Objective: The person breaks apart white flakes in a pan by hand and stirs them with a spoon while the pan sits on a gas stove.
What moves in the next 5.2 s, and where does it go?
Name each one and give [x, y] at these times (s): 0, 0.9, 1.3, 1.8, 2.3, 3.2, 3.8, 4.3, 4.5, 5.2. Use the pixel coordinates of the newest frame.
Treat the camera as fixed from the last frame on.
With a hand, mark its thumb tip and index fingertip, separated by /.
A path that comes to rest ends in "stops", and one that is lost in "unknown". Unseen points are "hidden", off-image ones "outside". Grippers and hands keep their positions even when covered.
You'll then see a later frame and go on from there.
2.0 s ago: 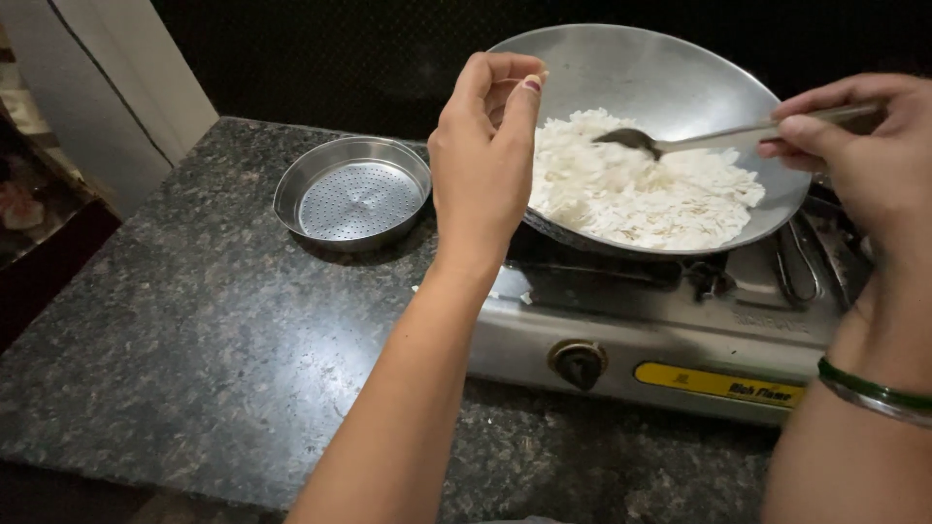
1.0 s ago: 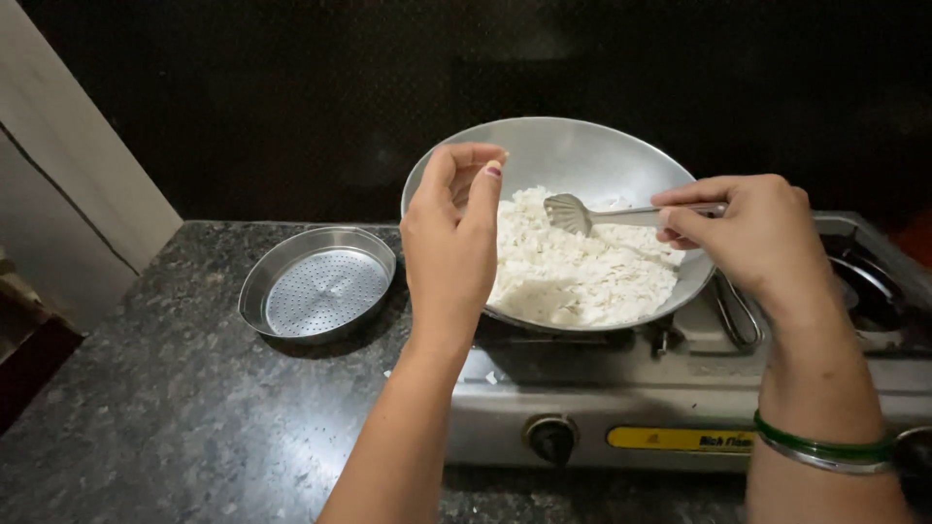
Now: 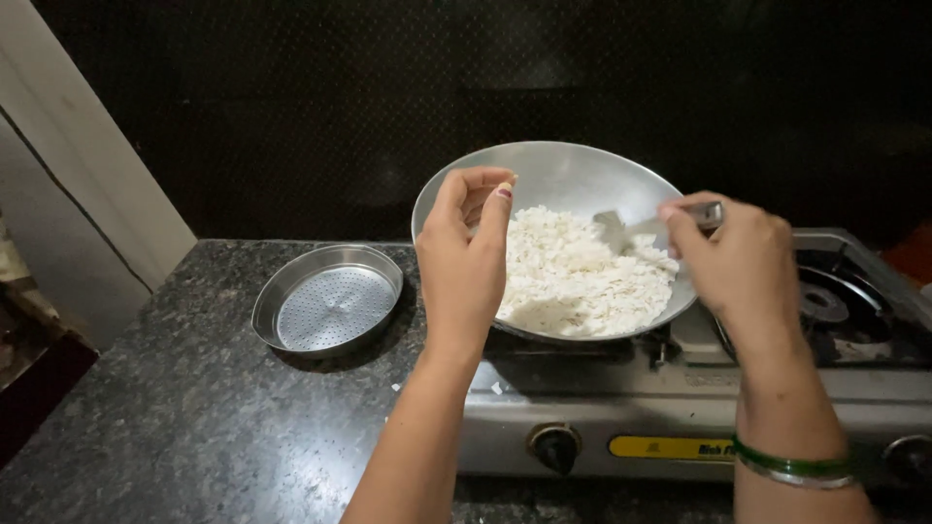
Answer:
steel spoon: [650, 224] [690, 215] [614, 231] [666, 212] [615, 240] [613, 236] [668, 220] [623, 232] [636, 230] [612, 226]
left hand: [500, 187]/[505, 180] [500, 185]/[505, 178] [502, 184]/[507, 177] [498, 188]/[503, 181] [496, 189]/[501, 181] [490, 162]/[500, 158] [488, 164]/[500, 153] stops
right hand: [674, 211]/[675, 214] [713, 204]/[711, 202] [643, 217]/[634, 216] [691, 210]/[691, 207] [650, 227]/[641, 227] [642, 223]/[636, 224] [690, 204]/[692, 207] [646, 217]/[649, 217] [655, 220]/[662, 222] [649, 213]/[642, 210]

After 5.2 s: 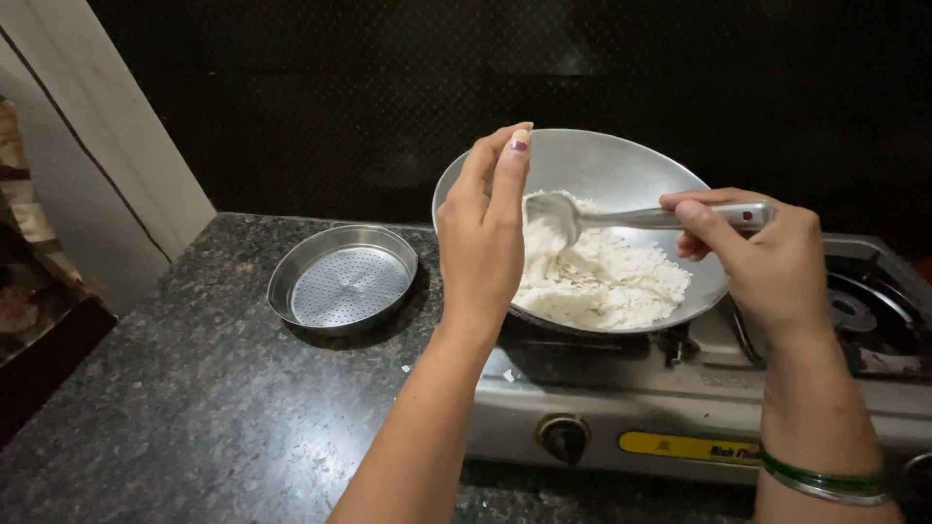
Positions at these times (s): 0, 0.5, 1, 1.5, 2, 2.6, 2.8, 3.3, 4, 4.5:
steel spoon: [641, 218] [688, 209] [642, 222] [692, 206] [606, 223] [647, 244] [652, 228] [711, 225] [649, 250] [663, 236]
left hand: [515, 141]/[527, 131] [509, 144]/[524, 135] [510, 146]/[524, 134] [510, 145]/[524, 139] [510, 147]/[525, 142] [504, 152]/[522, 147] stops
right hand: [681, 207]/[673, 204] [711, 199]/[713, 200] [677, 210]/[670, 211] [719, 198]/[720, 197] [634, 214]/[627, 208] [673, 230]/[664, 229] [686, 215]/[674, 212] [741, 218]/[736, 218] [693, 229]/[678, 230] [697, 224]/[693, 225]

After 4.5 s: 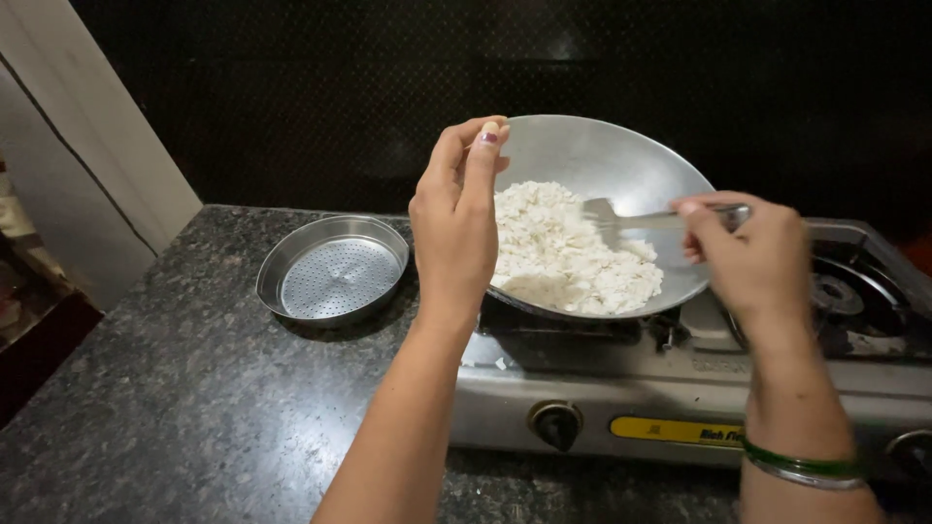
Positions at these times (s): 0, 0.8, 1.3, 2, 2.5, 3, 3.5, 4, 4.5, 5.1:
steel spoon: [655, 220] [671, 202] [649, 190] [638, 202] [629, 172] [586, 192] [598, 171] [630, 198] [641, 272] [642, 195]
heap of white rice flakes: [568, 255] [561, 254] [561, 252] [565, 251] [563, 247] [564, 249] [558, 255] [555, 260] [552, 265] [569, 258]
left hand: [487, 133]/[504, 126] [451, 125]/[479, 118] [425, 119]/[462, 111] [424, 121]/[458, 116] [424, 125]/[458, 117] [423, 123]/[457, 118] [420, 135]/[455, 127] [402, 118]/[444, 115] [384, 109]/[430, 105] [438, 116]/[468, 110]
right hand: [689, 207]/[686, 209] [716, 182]/[704, 185] [673, 181]/[670, 176] [664, 186]/[658, 188] [647, 155]/[646, 155] [634, 202]/[615, 176] [656, 181]/[623, 164] [680, 207]/[657, 190] [664, 274]/[672, 263] [685, 193]/[679, 210]

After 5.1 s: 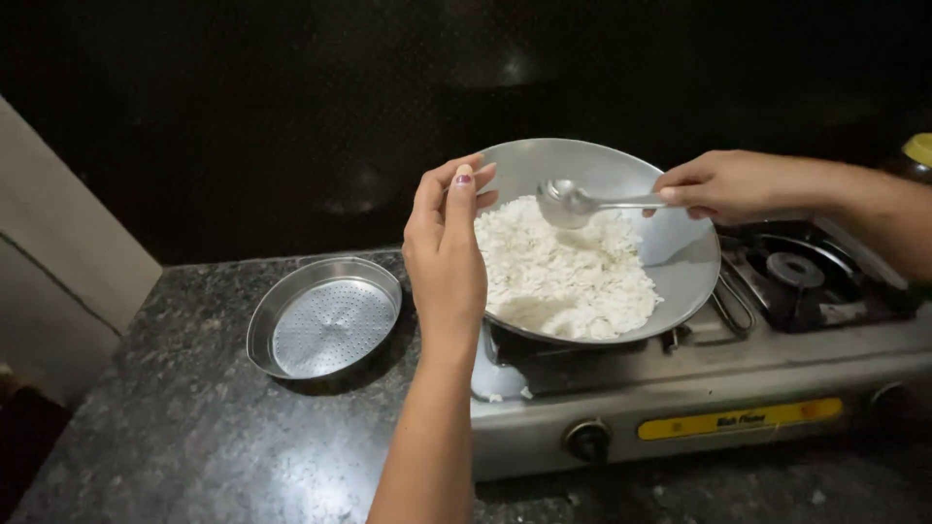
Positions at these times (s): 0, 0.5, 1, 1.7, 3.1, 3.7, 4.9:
steel spoon: [623, 202] [663, 179] [523, 179] [540, 222] [630, 183] [652, 247] [645, 185]
heap of white rice flakes: [565, 271] [564, 263] [549, 279] [572, 278] [574, 285] [582, 282] [585, 270]
left hand: [460, 173]/[480, 160] [508, 181]/[510, 165] [479, 203]/[485, 184] [465, 170]/[480, 154] [457, 180]/[476, 163] [471, 180]/[489, 167] [560, 301]/[541, 273]
right hand: [664, 197]/[659, 211] [689, 162]/[690, 150] [554, 160]/[539, 156] [566, 191]/[547, 200] [683, 167]/[654, 167] [660, 247]/[652, 237] [663, 184]/[667, 217]

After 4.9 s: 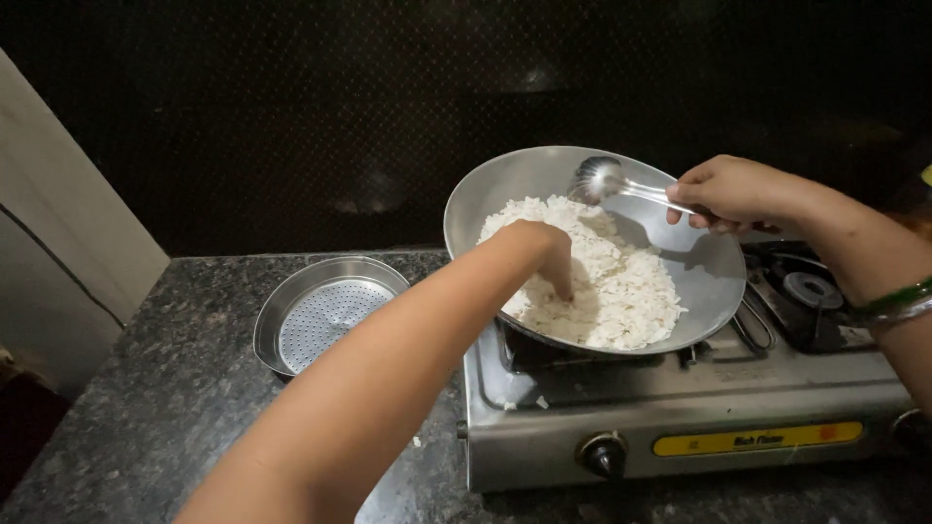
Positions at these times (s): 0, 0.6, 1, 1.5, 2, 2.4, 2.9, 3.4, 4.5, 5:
steel spoon: [652, 194] [649, 194] [686, 209] [708, 267] [603, 262] [657, 198] [707, 187] [555, 181] [582, 189] [622, 218]
heap of white rice flakes: [590, 275] [584, 277] [579, 274] [578, 266] [571, 274] [578, 266] [574, 265] [570, 285] [578, 288] [592, 283]
left hand: [563, 304]/[545, 276] [557, 241]/[554, 239] [529, 223]/[516, 214] [531, 318]/[524, 285] [551, 264]/[545, 227] [535, 294]/[521, 263] [539, 276]/[522, 246] [550, 195]/[499, 160] [519, 155]/[488, 155] [519, 154]/[484, 154]
right hand: [670, 193]/[673, 227] [665, 195]/[664, 223] [709, 220]/[706, 203] [735, 269]/[725, 257] [619, 259]/[622, 271] [674, 205]/[672, 216] [744, 189]/[745, 174] [587, 176]/[564, 171] [614, 197]/[590, 181] [643, 206]/[628, 206]

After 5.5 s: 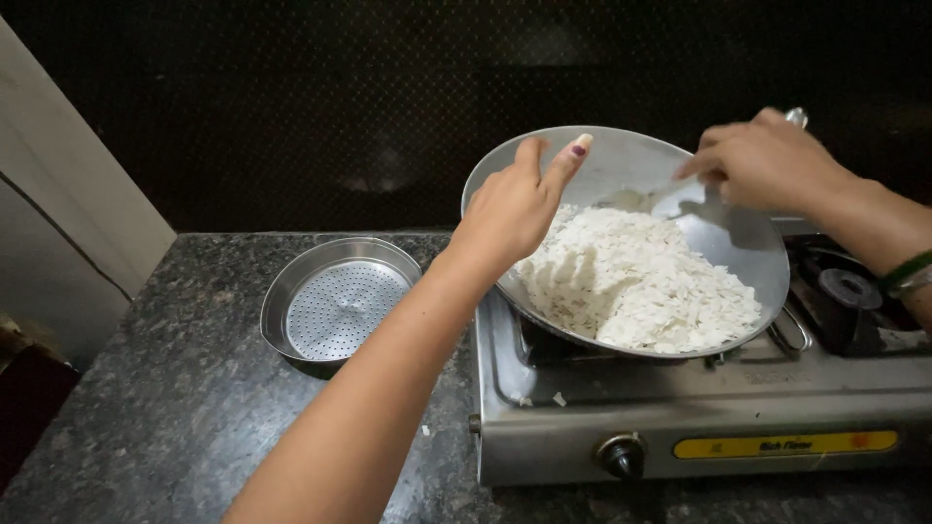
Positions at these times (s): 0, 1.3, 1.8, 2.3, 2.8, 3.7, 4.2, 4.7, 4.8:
steel spoon: [680, 185] [696, 217] [768, 245] [659, 292] [690, 186] [732, 218] [748, 227] [752, 218] [770, 217]
heap of white rice flakes: [631, 281] [621, 276] [623, 276] [617, 273] [614, 265] [616, 283] [627, 285] [633, 279] [633, 279]
left hand: [581, 146]/[538, 147] [598, 320]/[571, 284] [603, 337]/[572, 298] [570, 250]/[567, 250] [581, 290]/[571, 259] [594, 243]/[599, 225] [592, 206]/[603, 194] [608, 220]/[598, 215] [595, 219]/[594, 217]
right hand: [716, 183]/[682, 181] [727, 244]/[702, 222] [825, 258]/[796, 251] [684, 291]/[691, 294] [730, 198]/[712, 208] [803, 224]/[766, 228] [814, 213]/[774, 230] [795, 225]/[777, 205] [806, 230]/[791, 204]

